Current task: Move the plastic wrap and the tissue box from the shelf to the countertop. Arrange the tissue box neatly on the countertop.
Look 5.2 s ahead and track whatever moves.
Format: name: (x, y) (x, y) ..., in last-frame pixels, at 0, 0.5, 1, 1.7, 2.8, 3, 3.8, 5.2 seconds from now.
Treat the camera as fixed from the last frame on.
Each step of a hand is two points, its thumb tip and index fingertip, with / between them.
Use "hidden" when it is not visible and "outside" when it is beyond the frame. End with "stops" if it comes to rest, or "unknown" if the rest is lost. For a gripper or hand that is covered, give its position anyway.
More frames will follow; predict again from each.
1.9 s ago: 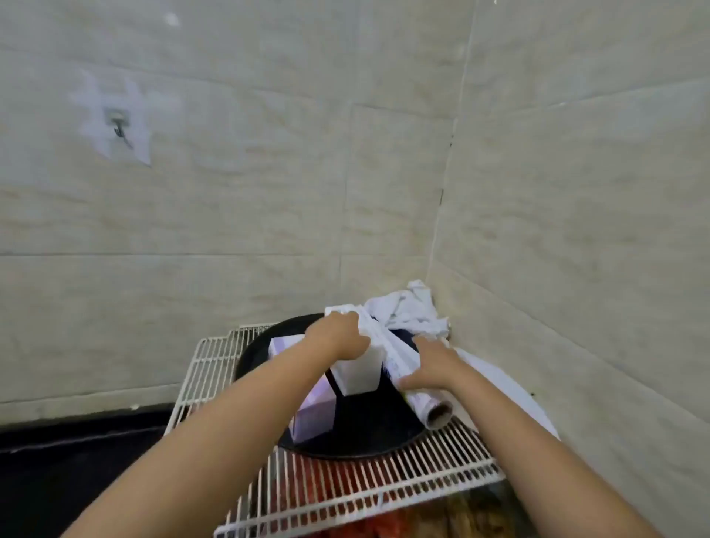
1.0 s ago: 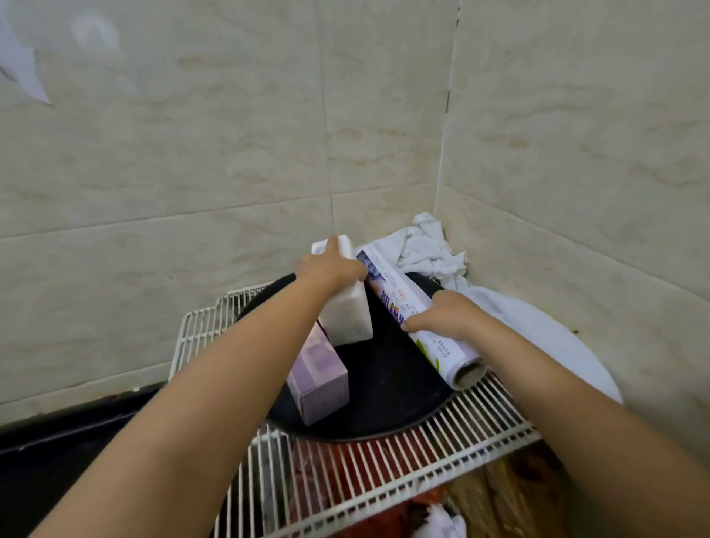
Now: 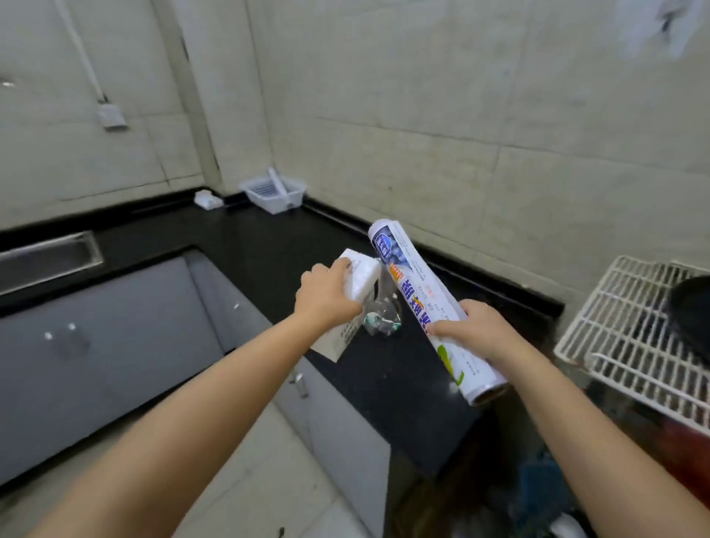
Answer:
full white tissue pack: (347, 302) (230, 318) (274, 274) (316, 252) (321, 256) stops
thick plastic wrap roll: (435, 311) (298, 324) (328, 281) (342, 274) stops
printed paper sleeve: (435, 313) (295, 325) (326, 281) (341, 273) stops
purple and white cardboard box: outside outside outside outside outside outside outside (292, 279)
left hand: (357, 302)/(344, 259) (221, 322)/(218, 291) (276, 265)/(275, 245) (322, 251)/(329, 239) (435, 293)/(451, 284) (504, 316)/(527, 304) (669, 276)/(670, 257) (216, 265)/(212, 256)
right hand: (423, 327)/(440, 323) (282, 337)/(297, 335) (313, 283)/(328, 286) (329, 282)/(342, 286) (453, 306)/(492, 317) (542, 355)/(596, 380) outside (284, 279)/(299, 268)

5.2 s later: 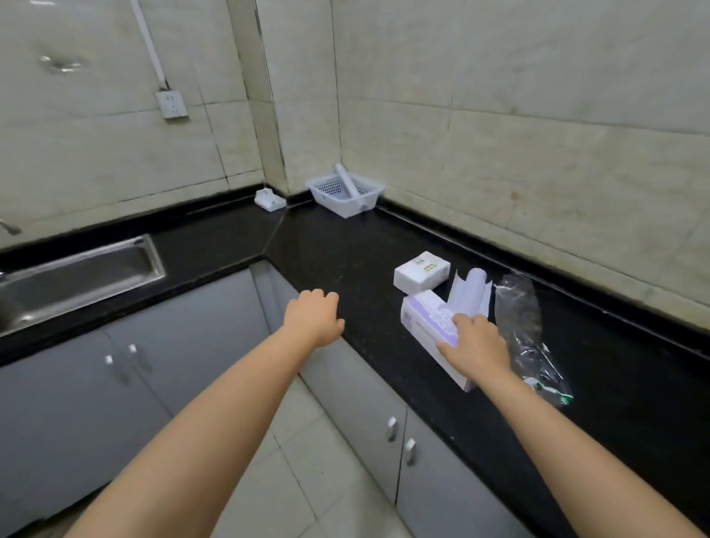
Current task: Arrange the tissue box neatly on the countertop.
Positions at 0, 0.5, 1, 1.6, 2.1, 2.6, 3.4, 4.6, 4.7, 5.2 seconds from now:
full white tissue pack: (422, 273) (422, 273) (422, 273) (422, 274) (421, 276) (344, 227) (209, 209) (221, 195) (235, 188) (268, 197)
purple and white cardboard box: (439, 335) (395, 297) (397, 303) (402, 311) stops
opened crumpled white tissue pack: (270, 200) (270, 200) (270, 200) (270, 200) (270, 200) (270, 200) (270, 200) (237, 184) stops
left hand: (342, 316)/(331, 299) (338, 284)/(334, 273) (374, 276)/(379, 269) (414, 275)/(416, 263) (427, 280)/(429, 260) (350, 231)/(348, 211) (217, 210)/(206, 195) (225, 192)/(211, 185) (237, 185)/(224, 179) (273, 190)/(256, 195)
right hand: (439, 339)/(454, 321) (391, 302)/(402, 289) (385, 324)/(398, 310) (427, 296)/(447, 291) (445, 290)/(464, 284) (373, 227)/(386, 218) (256, 197)/(263, 198) (253, 199)/(256, 199) (265, 198)/(267, 197) (290, 201)/(291, 199)

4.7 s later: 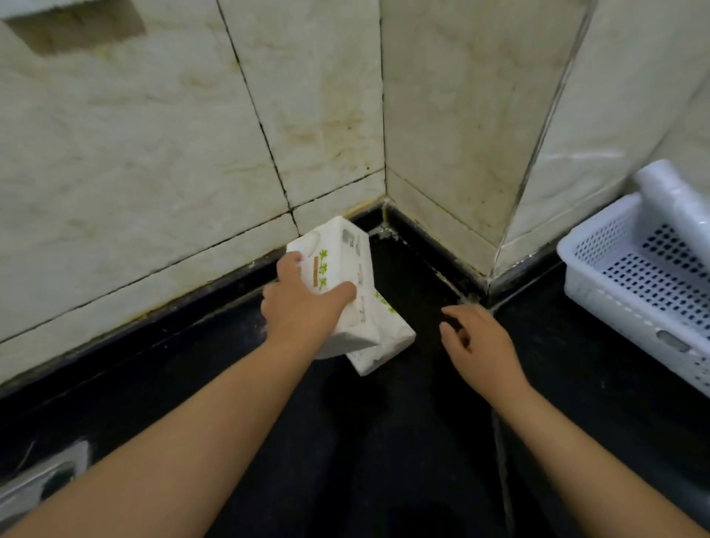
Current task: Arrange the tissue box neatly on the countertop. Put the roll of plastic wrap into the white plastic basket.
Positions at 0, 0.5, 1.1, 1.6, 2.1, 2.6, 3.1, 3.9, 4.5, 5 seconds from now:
full white tissue pack: (335, 286) (416, 279) (421, 275) (424, 272) (427, 281) stops
opened crumpled white tissue pack: (383, 334) (383, 334) (373, 318) (375, 306) (382, 319) stops
left hand: (347, 282)/(297, 248) (438, 254)/(380, 260) (354, 309)/(325, 299) (379, 323)/(361, 312) outside unknown
right hand: (441, 322)/(439, 304) (531, 334)/(523, 314) (442, 310)/(436, 284) (456, 321)/(451, 284) outside unknown

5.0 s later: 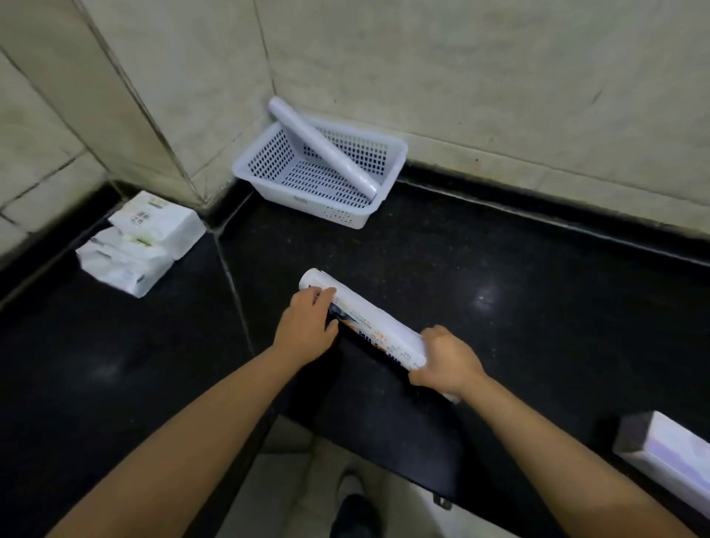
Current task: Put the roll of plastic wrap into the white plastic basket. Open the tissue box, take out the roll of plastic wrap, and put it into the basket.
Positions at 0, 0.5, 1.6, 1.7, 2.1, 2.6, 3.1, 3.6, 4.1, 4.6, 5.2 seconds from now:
thick plastic wrap roll: (375, 329) (355, 328) (409, 227) (414, 207) (390, 168) (323, 77) (311, 135) (315, 136) (311, 127) (343, 149) (343, 149)
printed paper sleeve: (375, 329) (356, 326) (357, 319) stops
thin plastic wrap roll: (324, 148) (324, 148) (324, 148) (324, 148) (324, 148) (317, 160) (310, 155) (312, 153) (309, 147) (332, 167) (332, 167)
left hand: (336, 318)/(329, 284) (311, 307)/(313, 291) (303, 220)/(297, 197) (308, 190)/(304, 171) (311, 158)/(317, 131) (306, 169)/(315, 154) (297, 183)/(303, 163) (307, 169)/(312, 152) (291, 182)/(303, 160) (448, 220)/(452, 199) (623, 462)/(621, 410)
right hand: (410, 377)/(420, 351) (386, 370)/(398, 335) (412, 255)/(416, 229) (409, 233)/(414, 208) (384, 188)/(388, 172) (342, 124)/(350, 96) (337, 156)/(337, 141) (338, 158)/(338, 141) (352, 164)/(348, 143) (496, 209)/(506, 178) outside

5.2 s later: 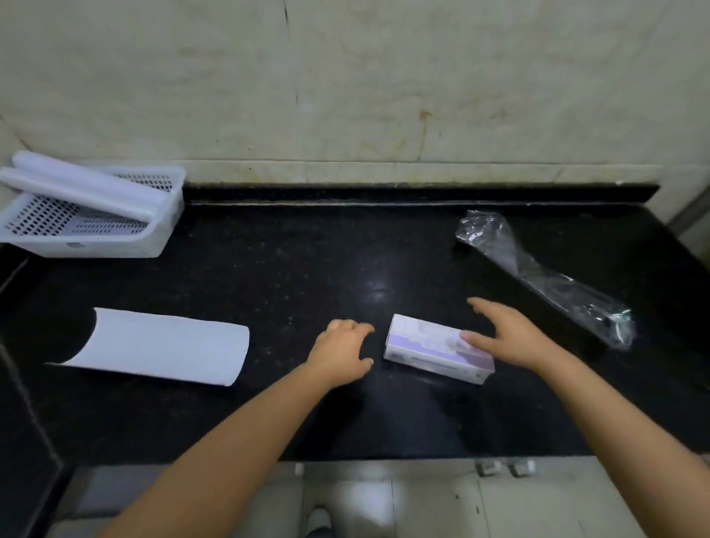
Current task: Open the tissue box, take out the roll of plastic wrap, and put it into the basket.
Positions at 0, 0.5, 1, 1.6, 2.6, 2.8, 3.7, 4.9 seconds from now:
purple and white cardboard box: (439, 348) (435, 351) (280, 359) (164, 382) (156, 383) (158, 384) (138, 360) (157, 387)
left hand: (372, 358)/(371, 321) (392, 343)/(408, 308) (235, 400)/(230, 346) (89, 415)/(78, 358) (78, 425)/(83, 375) (75, 424)/(82, 366) (68, 366)/(78, 375) (91, 426)/(84, 385)
right hand: (458, 337)/(467, 299) (461, 374)/(470, 327) (308, 371)/(297, 318) (130, 373)/(136, 337) (123, 378)/(147, 355) (114, 386)/(147, 352) (117, 398)/(130, 347) (147, 361)/(135, 364)

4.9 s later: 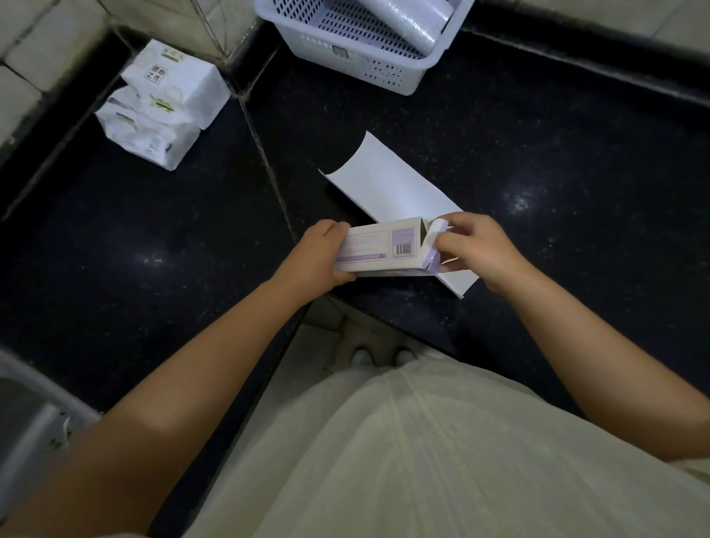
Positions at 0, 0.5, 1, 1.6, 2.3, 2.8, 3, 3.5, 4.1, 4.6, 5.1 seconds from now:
purple and white cardboard box: (379, 249) (371, 240) (368, 243) (364, 273) (370, 274) (366, 271) (369, 266) (362, 268) (299, 210) (265, 203) (274, 200)
bundle of blue-striped plastic bags: hidden hidden hidden hidden hidden hidden hidden hidden (464, 210) (391, 161) (341, 125)
left hand: (355, 275)/(349, 231) (353, 274)/(341, 221) (351, 274)/(336, 221) (343, 308)/(352, 262) (370, 292)/(373, 245) (336, 323)/(349, 281) (347, 315)/(354, 274) (340, 317)/(348, 280) (301, 230)/(299, 189) (300, 215)/(282, 149) (305, 125)/(305, 122)
right hand: (435, 242)/(419, 240) (421, 265)/(401, 225) (422, 247)/(410, 215) (410, 285)/(406, 225) (417, 293)/(432, 258) (411, 288)/(406, 268) (410, 278)/(409, 256) (416, 282)/(408, 290) (503, 229)/(512, 230) (425, 176)/(452, 195) (381, 159)/(385, 78)

